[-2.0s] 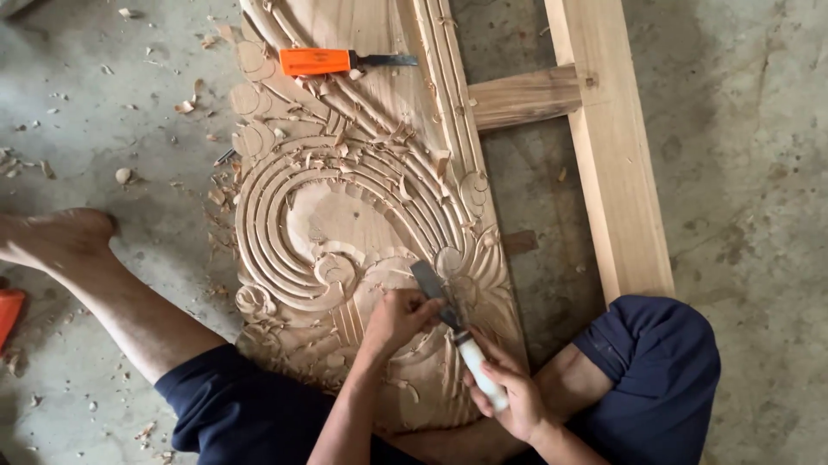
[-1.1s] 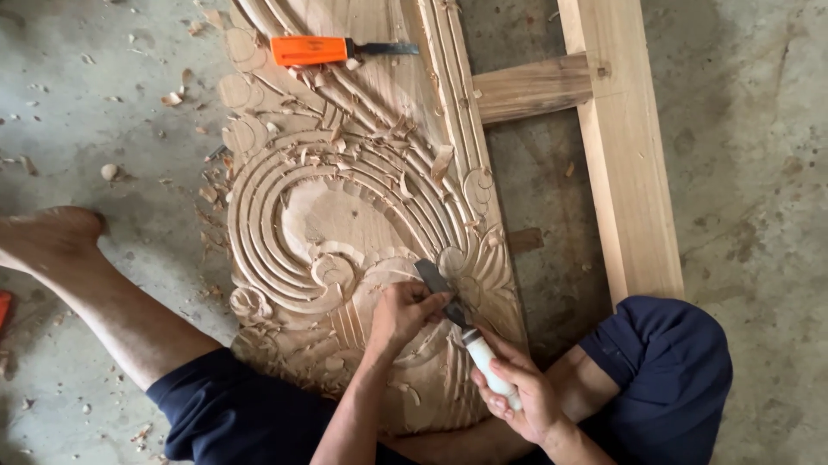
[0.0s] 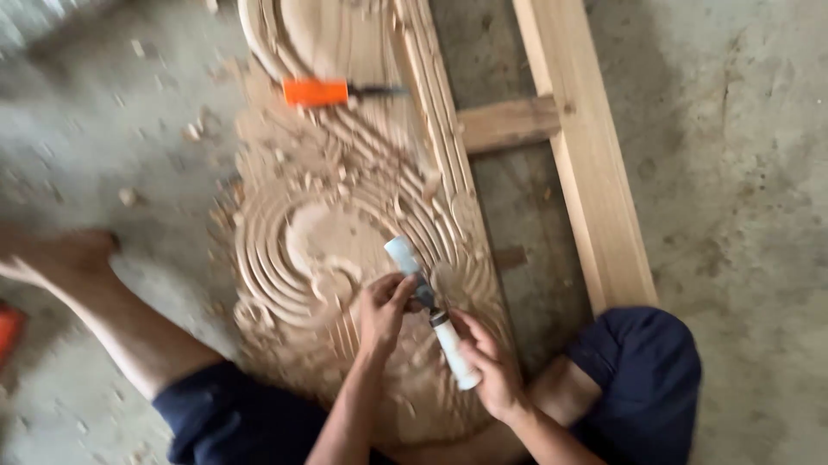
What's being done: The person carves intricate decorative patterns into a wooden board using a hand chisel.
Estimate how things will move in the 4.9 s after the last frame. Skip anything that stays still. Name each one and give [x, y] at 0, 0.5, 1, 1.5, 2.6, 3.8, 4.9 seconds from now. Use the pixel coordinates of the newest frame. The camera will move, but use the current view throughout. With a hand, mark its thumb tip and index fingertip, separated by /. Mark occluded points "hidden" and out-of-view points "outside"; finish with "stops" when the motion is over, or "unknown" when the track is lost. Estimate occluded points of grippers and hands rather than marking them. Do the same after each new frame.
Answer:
white-handled chisel: [435, 311] [448, 343] [446, 338] [427, 302] [460, 333] [436, 311] [440, 318]
left hand: [409, 271]/[416, 277] [445, 310]/[422, 325] [448, 310]/[435, 323] [424, 274]/[427, 294] [437, 298]/[435, 315] [421, 283]/[424, 287] [415, 285]/[421, 291]
right hand: [479, 331]/[462, 307] [453, 379]/[459, 337] [450, 373]/[456, 331] [436, 345]/[438, 303] [486, 359]/[469, 332] [512, 329]/[492, 307] [463, 340]/[449, 314]

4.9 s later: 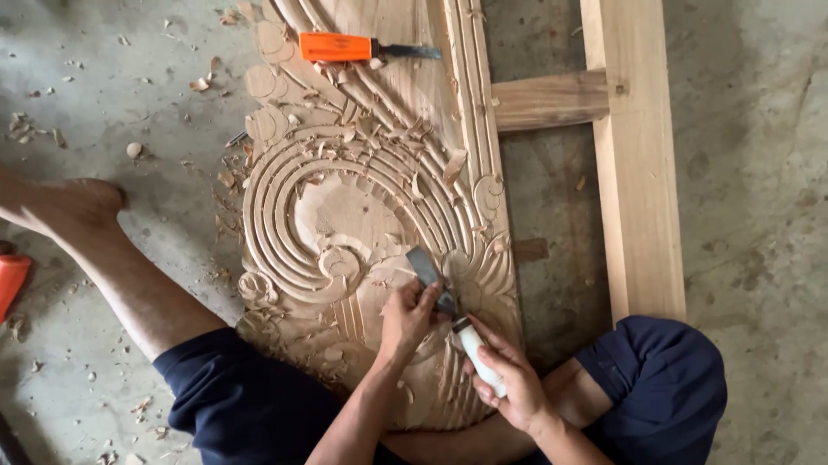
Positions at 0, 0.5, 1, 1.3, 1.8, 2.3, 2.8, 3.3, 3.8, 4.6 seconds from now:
white-handled chisel: [458, 320] [445, 307] [440, 293] [456, 313] [466, 324] [451, 301] [455, 316] [441, 293] [456, 299] [448, 314]
left hand: [434, 285]/[439, 290] [426, 271]/[431, 282] [411, 262]/[405, 264] [428, 277]/[435, 276] [443, 287]/[441, 298] [431, 274]/[433, 280] [427, 272]/[429, 282] [420, 264]/[425, 272] [424, 264]/[423, 261] [420, 272]/[420, 279]
right hand: [480, 347]/[467, 316] [477, 341]/[463, 311] [507, 326]/[476, 297] [484, 358]/[474, 318] [491, 354]/[476, 322] [476, 337]/[465, 304] [509, 342]/[493, 312] [518, 335]/[488, 310] [499, 313]/[489, 287] [470, 344]/[457, 307]

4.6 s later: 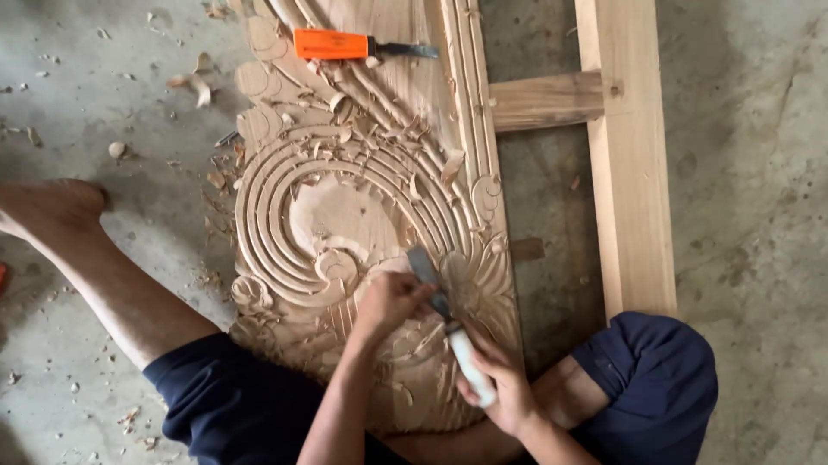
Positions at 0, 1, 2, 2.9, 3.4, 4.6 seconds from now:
white-handled chisel: [452, 324] [457, 311] [457, 306] [453, 336] [438, 304] [462, 343]
left hand: [424, 283]/[424, 289] [430, 275]/[429, 283] [420, 268]/[420, 262] [456, 313]/[441, 326] [435, 276]/[433, 292] [445, 308]/[430, 315]
right hand: [473, 354]/[459, 317] [480, 334]/[462, 303] [508, 308]/[487, 292] [458, 365]/[465, 326] [447, 344]/[452, 305] [489, 369]/[470, 347]

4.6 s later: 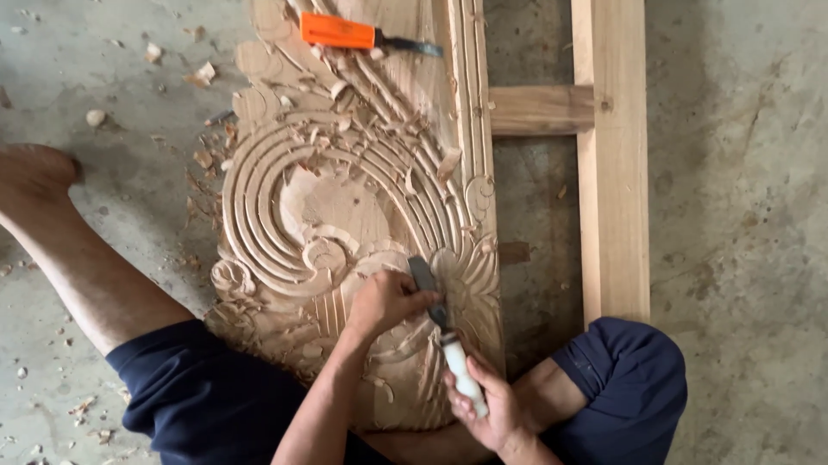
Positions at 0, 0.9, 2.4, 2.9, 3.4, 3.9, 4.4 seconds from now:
white-handled chisel: [448, 335] [454, 344] [504, 291] [445, 319] [441, 310] [406, 282] [426, 334]
left hand: [432, 299]/[416, 307] [438, 307]/[423, 315] [417, 238]/[417, 229] [424, 286]/[421, 298] [423, 275]/[420, 290] [373, 235]/[381, 250] [430, 312]/[413, 320]
right hand: [474, 361]/[454, 340] [479, 369]/[457, 346] [518, 328]/[509, 290] [468, 341]/[448, 315] [466, 332]/[444, 309] [425, 301]/[407, 277] [427, 366]/[432, 324]

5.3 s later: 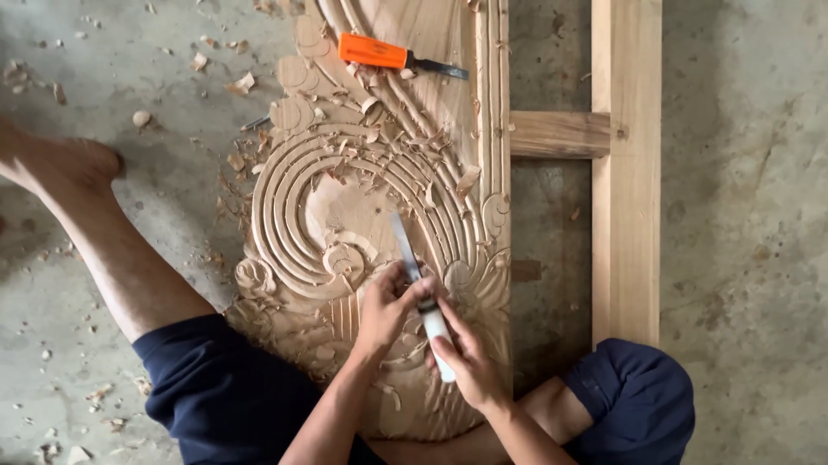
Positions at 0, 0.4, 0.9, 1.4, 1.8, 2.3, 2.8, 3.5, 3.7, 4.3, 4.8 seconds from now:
white-handled chisel: [423, 297] [446, 324] [449, 324] [429, 295] [431, 317] [453, 326] [445, 318] [403, 308] [452, 322] [409, 272] [443, 322]
left hand: [425, 281]/[426, 284] [431, 282]/[424, 303] [424, 277]/[424, 293] [402, 250]/[408, 263] [401, 275]/[405, 279] [436, 286]/[426, 304] [426, 273]/[421, 288] [377, 262]/[384, 269] [431, 280]/[425, 295] [383, 241]/[393, 253] [423, 277]/[420, 297]
right hand: [438, 338]/[440, 296] [469, 350]/[456, 318] [468, 345]/[455, 314] [443, 314]/[431, 284] [448, 344]/[434, 311] [474, 354]/[459, 325] [466, 341]/[451, 310] [425, 336]/[412, 300] [468, 352]/[458, 321] [431, 308]/[417, 278] [463, 351]/[449, 321]

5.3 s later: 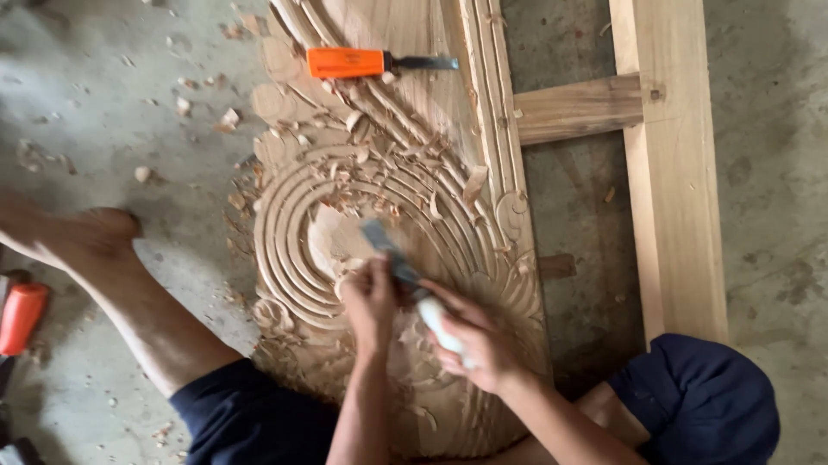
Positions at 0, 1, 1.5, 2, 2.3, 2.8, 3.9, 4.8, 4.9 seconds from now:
white-handled chisel: [420, 293] [463, 334] [439, 341] [472, 342] [471, 336] [446, 309] [434, 324] [479, 345] [480, 341]
left hand: [395, 271]/[409, 284] [427, 289]/[433, 304] [399, 296]/[408, 304] [447, 299]/[441, 314] [441, 288]/[441, 303] [418, 267]/[422, 267] [390, 279]/[399, 286] [442, 292]/[442, 301] [451, 299]/[446, 309]
right hand: [447, 333]/[431, 300] [483, 360]/[465, 324] [461, 372]/[441, 328] [497, 373]/[478, 335] [493, 359]/[473, 323] [486, 351]/[468, 314] [456, 370]/[448, 317] [504, 377]/[488, 340] [508, 378]/[490, 340]

